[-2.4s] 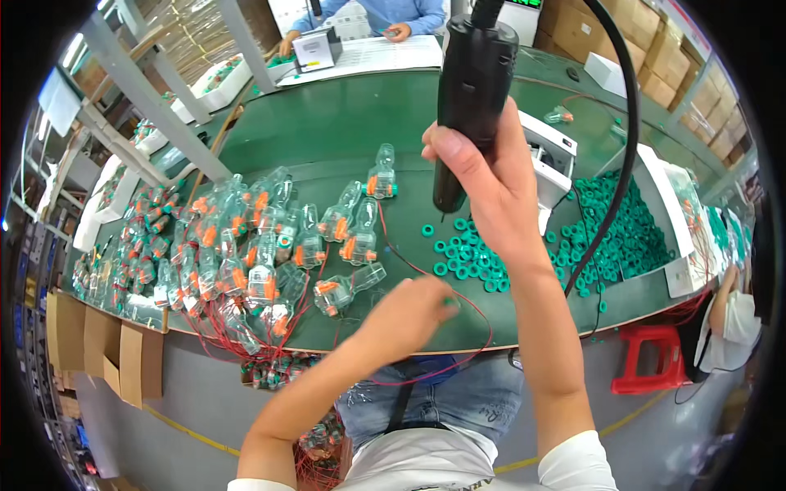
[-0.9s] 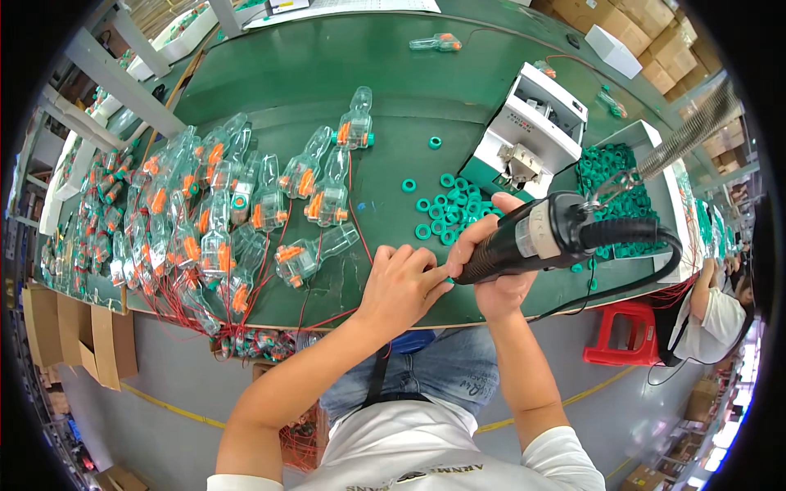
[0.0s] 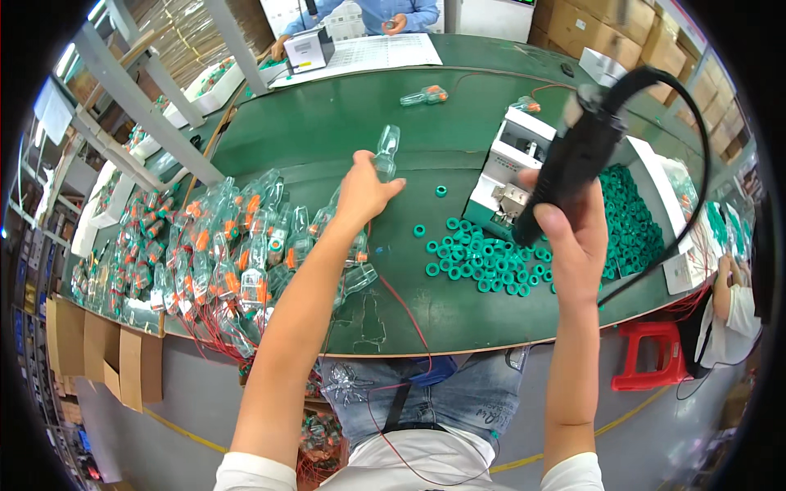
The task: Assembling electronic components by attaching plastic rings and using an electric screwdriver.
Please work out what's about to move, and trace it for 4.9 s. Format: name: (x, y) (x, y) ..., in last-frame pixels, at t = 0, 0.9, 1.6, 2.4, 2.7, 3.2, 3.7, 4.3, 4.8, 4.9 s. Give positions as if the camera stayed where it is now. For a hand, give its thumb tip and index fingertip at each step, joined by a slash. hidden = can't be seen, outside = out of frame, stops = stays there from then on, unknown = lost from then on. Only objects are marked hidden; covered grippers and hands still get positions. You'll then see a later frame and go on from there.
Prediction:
black electric screwdriver: (571, 162) (415, 131) stops
clear and orange plastic component with red cord: (384, 157) (367, 321) (404, 343) (397, 434) (386, 385) (363, 357) (397, 361) (395, 347) (347, 384) (339, 407)
left hand: (402, 186)/(371, 165) (369, 337)/(373, 306) (398, 363)/(385, 325) (379, 435)/(380, 412) (374, 390)/(365, 364) (368, 379)/(353, 361) (402, 374)/(402, 340) (412, 354)/(410, 309) (397, 388)/(385, 353) (384, 413)/(380, 382)
right hand: (537, 205)/(557, 155) (407, 396)/(402, 390) (440, 391)/(444, 381) (425, 399)/(414, 386) (402, 428)/(405, 421) (397, 457)/(404, 451) (406, 391)/(420, 389) (425, 350)/(428, 343) (411, 431)/(426, 422) (416, 409)/(431, 400)

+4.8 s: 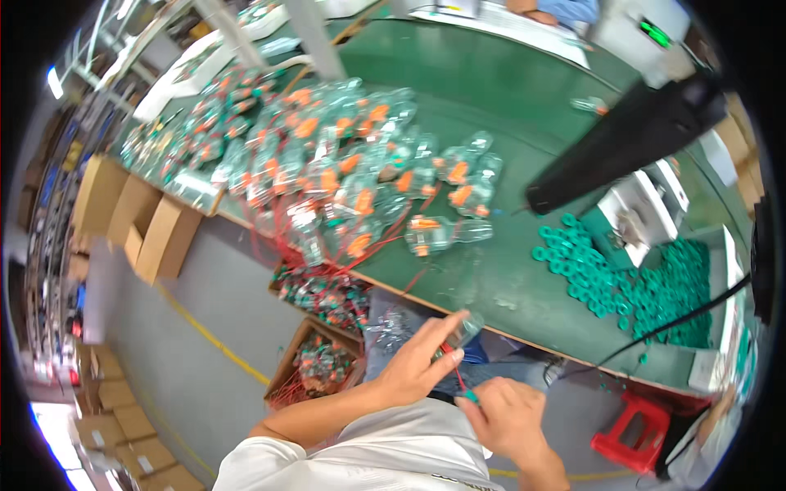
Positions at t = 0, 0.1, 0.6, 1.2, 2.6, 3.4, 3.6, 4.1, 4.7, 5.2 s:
black electric screwdriver: (626, 141) (626, 141) (626, 141) (626, 141) (626, 141) (626, 141) (626, 141) (626, 141) (681, 133) (702, 194)
clear and orange plastic component with red cord: (454, 339) (435, 360) (312, 298) (285, 353) hidden hidden hidden hidden hidden hidden
clear and orange plastic component with red cord: (592, 107) (592, 107) (592, 107) (592, 107) hidden (542, 107) (546, 119) (539, 127) stops
left hand: (462, 355)/(460, 315) (434, 377)/(440, 343) (316, 295)/(322, 300) (287, 343)/(291, 348) (561, 87)/(556, 69) (558, 59)/(558, 59) (518, 177)/(511, 178) (570, 162)/(565, 165) (526, 247)/(517, 234) (528, 317)/(538, 304)
right hand: (458, 405)/(477, 400) (469, 383)/(486, 380) (511, 353)/(506, 356) (487, 361)/(484, 360) (535, 321)/(541, 310) (530, 289)/(533, 273) (611, 161)/(594, 149) (454, 304)/(461, 310) (637, 153)/(680, 125) (701, 203)/(697, 168)

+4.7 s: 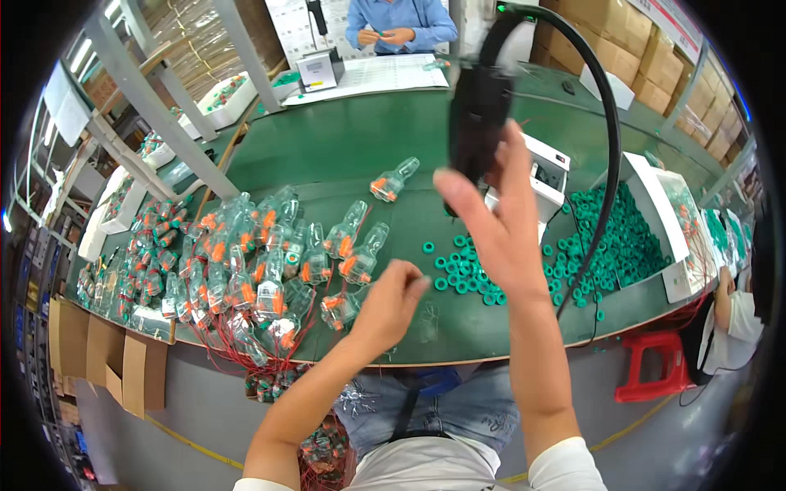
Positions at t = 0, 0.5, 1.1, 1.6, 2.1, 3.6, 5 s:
black electric screwdriver: (476, 129) (556, 154) (504, 253) (509, 252) (581, 195) (468, 121) (468, 121)
clear and orange plastic component with red cord: (393, 180) (393, 180) (393, 180) (393, 180) (390, 177) (390, 404) (412, 401)
left hand: (423, 285)/(412, 277) (457, 340)/(459, 326) (462, 328)/(458, 317) (471, 325)/(458, 315) (394, 192)/(378, 164) (362, 410)/(349, 391) (399, 421)/(400, 393)
right hand: (438, 178)/(494, 112) (560, 163)/(552, 130) (517, 285)/(493, 226) (514, 292)/(500, 212) (564, 233)/(569, 189) (389, 439)/(399, 430) (399, 434)/(414, 428)

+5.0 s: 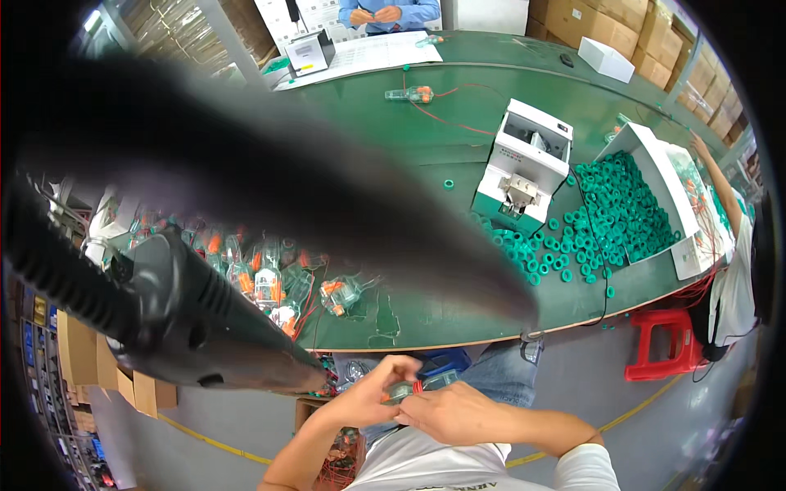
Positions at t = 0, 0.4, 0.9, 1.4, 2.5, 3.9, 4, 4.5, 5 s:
clear and orange plastic component with red cord: (418, 387) (429, 330) (437, 318) (455, 340) (451, 329) (417, 343) (403, 363) (304, 405) hidden
left hand: (407, 407)/(407, 377) (438, 353)/(439, 314) (435, 327)/(438, 299) (445, 360)/(445, 332) (457, 354)/(461, 327) (447, 350)/(436, 351) (434, 367)/(428, 366) (303, 392)/(308, 397) (292, 386)/(289, 386)
right hand: (406, 421)/(422, 415) (458, 393)/(447, 390) (443, 369)/(449, 353) (473, 357)/(486, 350) (458, 376)/(458, 366) (438, 397)/(446, 358) (428, 411)/(436, 368) (440, 371)/(443, 356) (450, 374)/(451, 366)

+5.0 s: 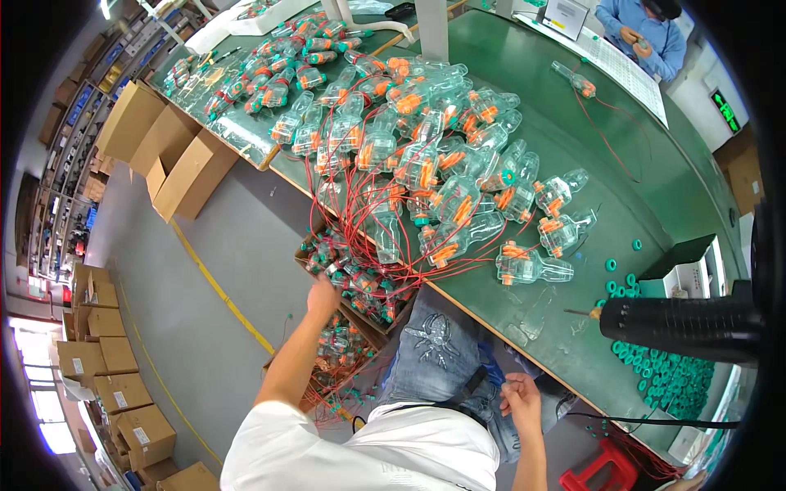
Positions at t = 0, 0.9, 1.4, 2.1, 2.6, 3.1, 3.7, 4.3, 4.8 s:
black electric screwdriver: (682, 327) (682, 327) (682, 327) (682, 327) (682, 327) (655, 153) (719, 293) (664, 345) (705, 363)
clear and orange plastic component with red cord: (574, 80) (574, 80) (574, 80) (587, 73) (605, 86) (695, 152) stops
left hand: (335, 282)/(331, 279) (398, 339)/(392, 304) (570, 114)/(568, 110) (570, 278)/(569, 264) (573, 327)/(580, 303) (568, 337)/(573, 326) (582, 353)/(590, 341) (586, 353)/(587, 343) (581, 359)/(580, 351)
right hand: (507, 387)/(510, 379) (497, 393)/(500, 386) (508, 395)/(511, 386) (544, 373)/(594, 331) (546, 384)/(547, 369) (689, 284)/(729, 223) (740, 329)/(743, 283) (669, 376)/(676, 307) (707, 396)/(720, 315)

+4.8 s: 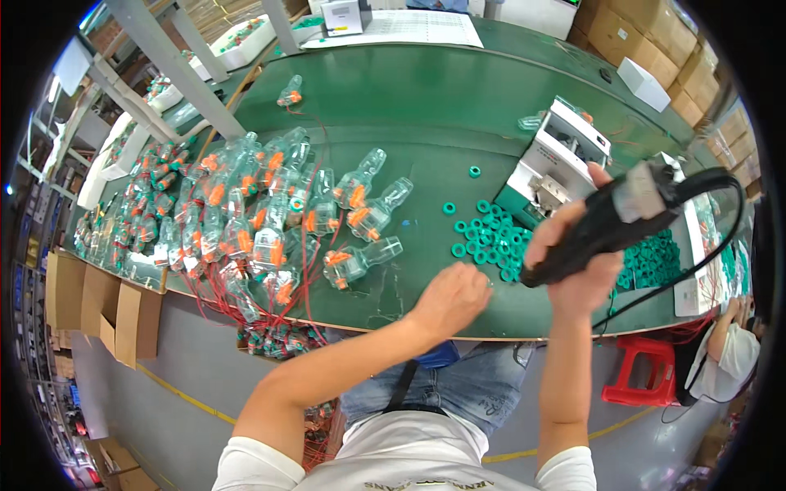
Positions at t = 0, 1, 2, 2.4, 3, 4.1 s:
black electric screwdriver: (602, 227) (647, 225) (525, 165) stops
clear and orange plastic component with red cord: (291, 92) (333, 77) (428, 316) (414, 384) (415, 426) (393, 388)
left hand: (486, 305)/(477, 300) (332, 76)/(334, 81) (425, 331)/(422, 305) (386, 382)/(388, 350) (397, 406)/(397, 381) (381, 395)/(361, 373)
right hand: (609, 263)/(585, 168) (630, 232)/(658, 207) (433, 352)/(424, 330) (461, 356)/(459, 350) (430, 389)/(428, 385) (417, 385)/(413, 377)

